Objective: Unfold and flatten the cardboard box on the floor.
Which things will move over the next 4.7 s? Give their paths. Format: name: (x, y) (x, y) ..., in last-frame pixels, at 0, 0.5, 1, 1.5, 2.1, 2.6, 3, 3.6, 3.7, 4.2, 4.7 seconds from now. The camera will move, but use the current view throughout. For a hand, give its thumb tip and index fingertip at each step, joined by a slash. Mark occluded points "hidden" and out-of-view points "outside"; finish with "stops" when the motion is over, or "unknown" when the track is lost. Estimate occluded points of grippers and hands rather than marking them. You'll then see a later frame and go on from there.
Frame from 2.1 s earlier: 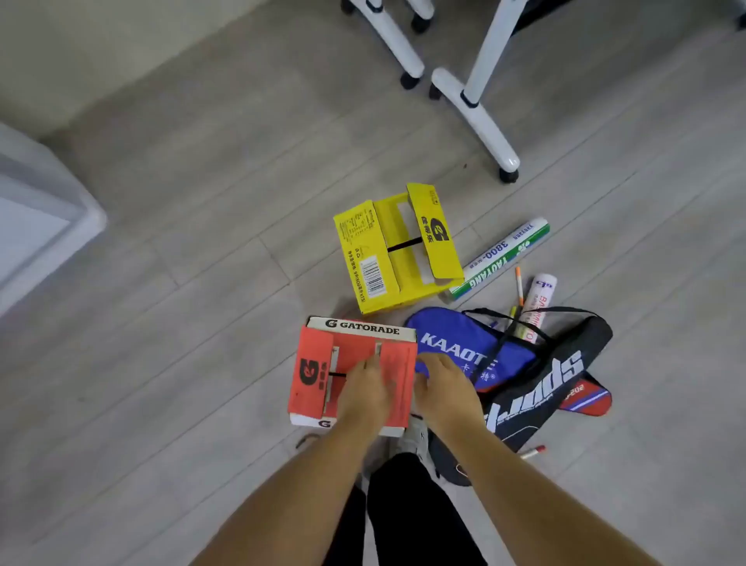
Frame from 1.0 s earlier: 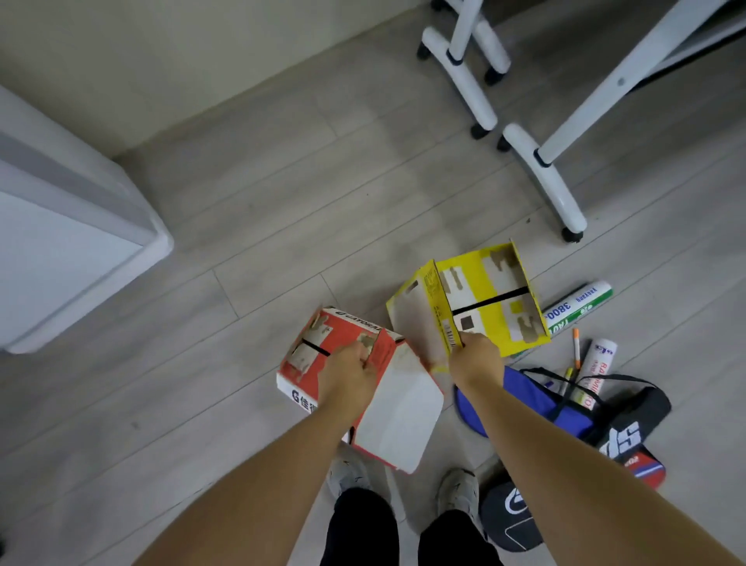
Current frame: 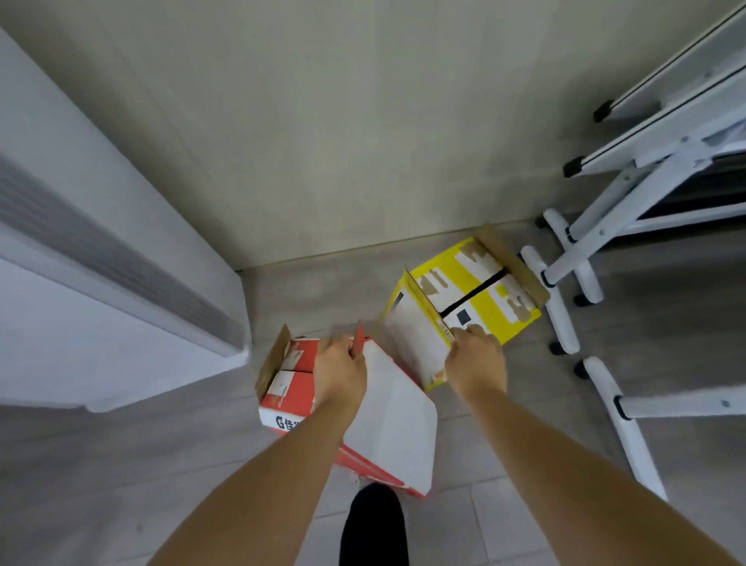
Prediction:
red Gatorade cardboard box: (350, 411) (331, 270) (343, 266) (339, 287) (342, 293) (342, 296) (320, 309) (287, 314) (291, 317) (307, 318) (307, 333)
yellow Gatorade cardboard box: (464, 306) (455, 246) (417, 252) (432, 255) stops
left hand: (350, 345)/(353, 362) (341, 246)/(342, 249) (371, 274)/(374, 282) (356, 295)/(315, 305) (350, 296)/(311, 313) (329, 315)/(315, 306) (281, 336)/(281, 333) (274, 309)/(270, 305) (269, 297)/(276, 301) (309, 300)/(296, 302) (299, 382)/(281, 377)
right hand: (466, 350)/(457, 344) (447, 243)/(443, 242) (398, 263)/(399, 259) (361, 291)/(357, 276) (350, 297)/(359, 263) (365, 276)/(353, 263) (352, 280)/(347, 269) (335, 319)/(317, 314) (346, 318)/(333, 307) (350, 337)/(346, 318) (313, 361)/(298, 346)

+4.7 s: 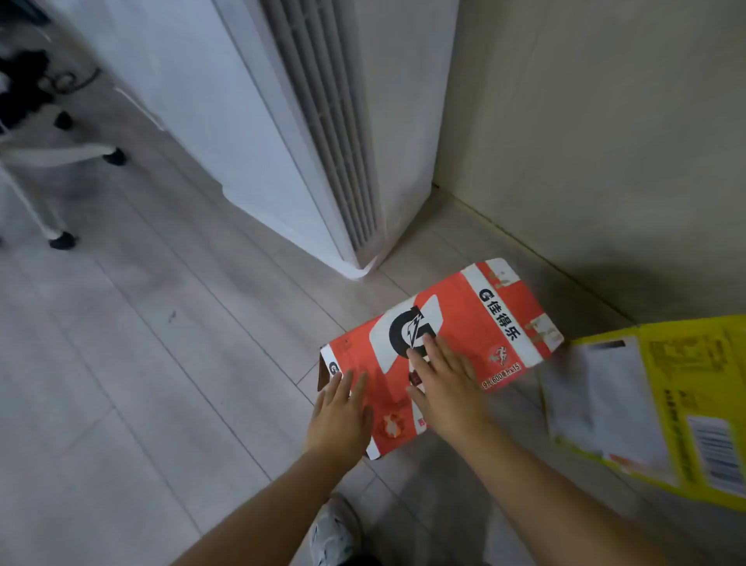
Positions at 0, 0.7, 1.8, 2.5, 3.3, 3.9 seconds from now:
red Gatorade cardboard box: (437, 350) (443, 345) (437, 345) (426, 354) (429, 358) (423, 341)
left hand: (371, 397)/(361, 363) (307, 392)/(312, 366) (352, 429)/(348, 406) (340, 434)/(325, 401) (353, 424)/(344, 396) (345, 453)/(346, 430)
right hand: (409, 389)/(412, 352) (335, 409)/(333, 398) (345, 410)/(332, 398) (338, 423)/(324, 401) (320, 438)/(327, 420) (325, 413)/(326, 397)

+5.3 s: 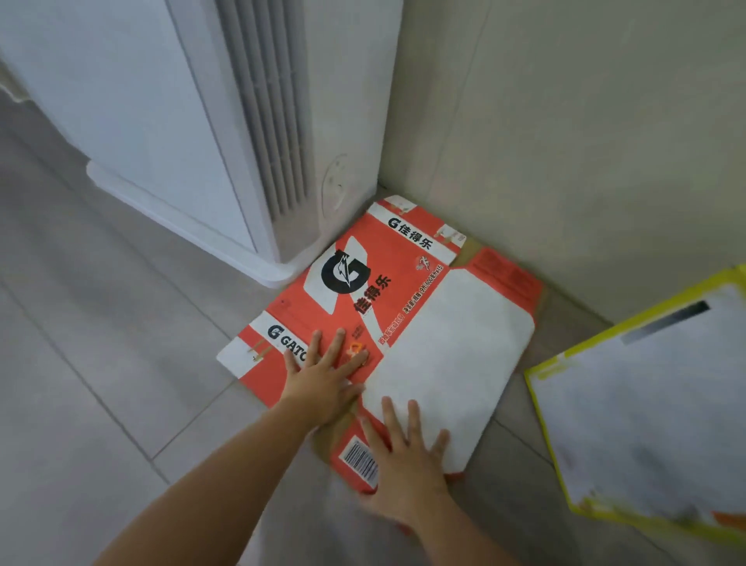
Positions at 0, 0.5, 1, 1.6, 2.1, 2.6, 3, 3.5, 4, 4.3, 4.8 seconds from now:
red Gatorade cardboard box: (390, 338) (398, 329) (416, 311) stops
yellow Gatorade cardboard box: (647, 408) (647, 408) outside outside outside outside (744, 389) outside outside outside outside
left hand: (364, 382)/(365, 345) (383, 342)/(393, 328) outside outside outside outside outside outside outside outside (735, 415)/(690, 382)
right hand: (351, 496)/(364, 409) (409, 406)/(421, 363) outside outside outside outside outside outside outside outside outside

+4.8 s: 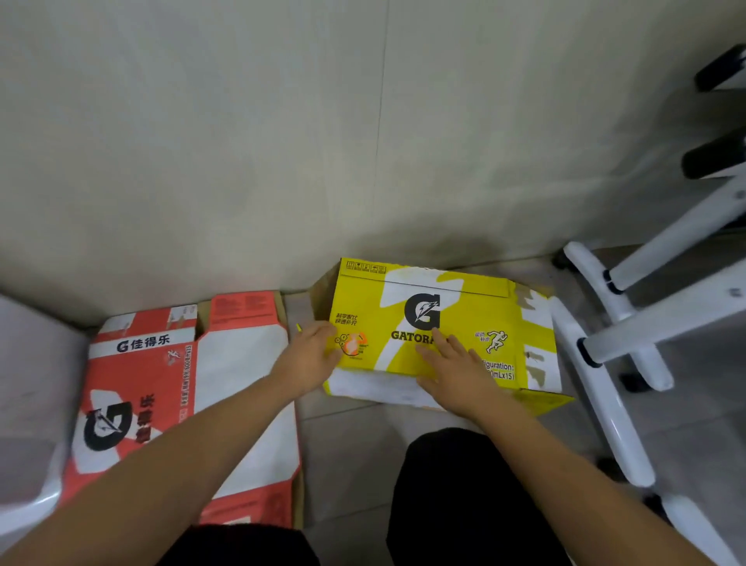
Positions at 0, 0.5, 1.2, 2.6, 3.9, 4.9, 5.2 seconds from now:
yellow Gatorade cardboard box: (437, 333) (423, 331) (369, 314) (343, 320) (367, 294) (194, 365) (206, 409)
left hand: (344, 350)/(334, 335) (291, 377)/(311, 334) (232, 313)/(226, 315) (260, 363)/(276, 370) (259, 251)/(254, 280) (27, 480)/(83, 459) (15, 561)/(90, 525)
right hand: (420, 377)/(418, 342) (358, 382)/(340, 347) (305, 331)/(295, 292) (266, 299)/(278, 297) (357, 265)/(362, 271) (181, 364)/(185, 315) (196, 456)/(187, 417)

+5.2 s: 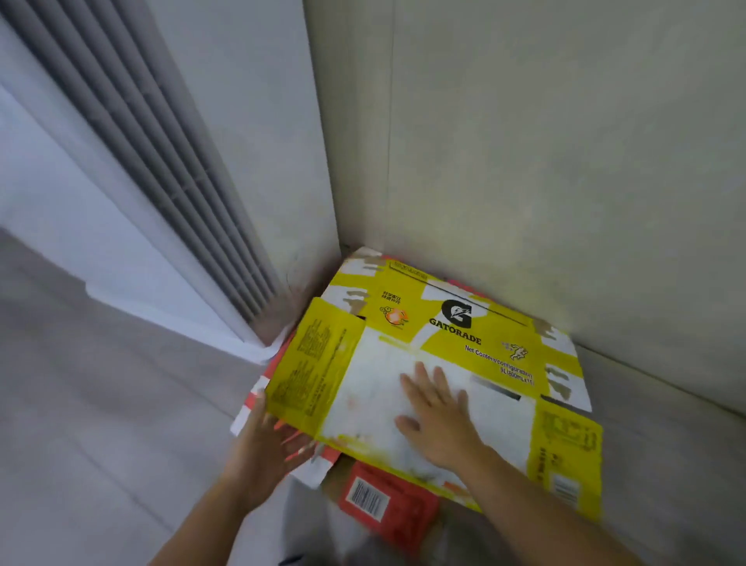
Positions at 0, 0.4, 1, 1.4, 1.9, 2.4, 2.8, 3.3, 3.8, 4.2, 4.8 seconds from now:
yellow Gatorade cardboard box: (431, 379) (420, 388) (417, 416) (407, 444) (420, 457) (437, 471) (440, 487) (376, 393) (369, 394) (381, 390) (370, 471)
left hand: (266, 392)/(304, 403) (282, 408)/(286, 411) (290, 430)/(286, 427) (286, 511)/(283, 514) (331, 500)/(335, 448) (377, 447)/(382, 405) (391, 435)/(383, 372) (324, 378)/(306, 344) (346, 406)/(339, 371) (346, 404)/(339, 371) outside
right hand: (399, 414)/(406, 372) (381, 444)/(390, 402) (365, 531)/(358, 464) outside/(362, 532) outside/(401, 562) (498, 540)/(510, 525) (510, 537)/(559, 530) (443, 424)/(470, 404) (406, 454)/(436, 424) (413, 449)/(438, 424) unknown

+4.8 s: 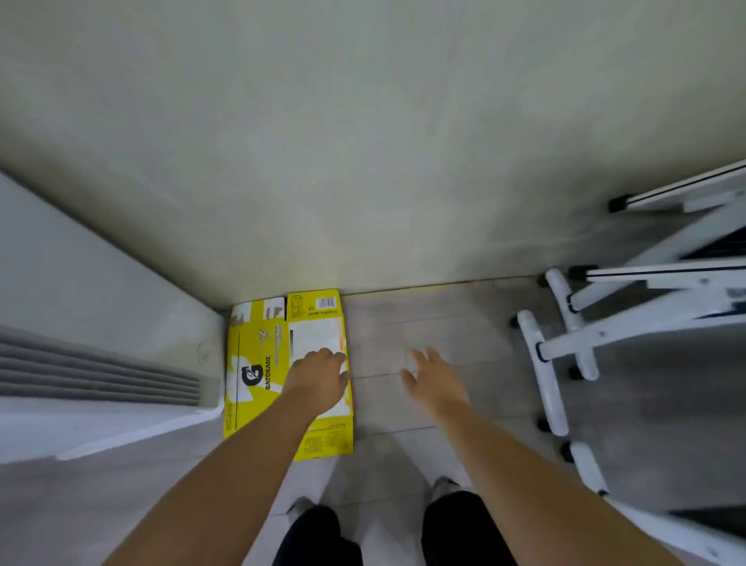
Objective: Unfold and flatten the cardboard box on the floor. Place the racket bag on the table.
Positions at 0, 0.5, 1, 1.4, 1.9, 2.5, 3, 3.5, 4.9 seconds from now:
left hand: (347, 370)/(340, 356) (583, 396)/(570, 365) unknown
right hand: (404, 369)/(414, 347) outside unknown

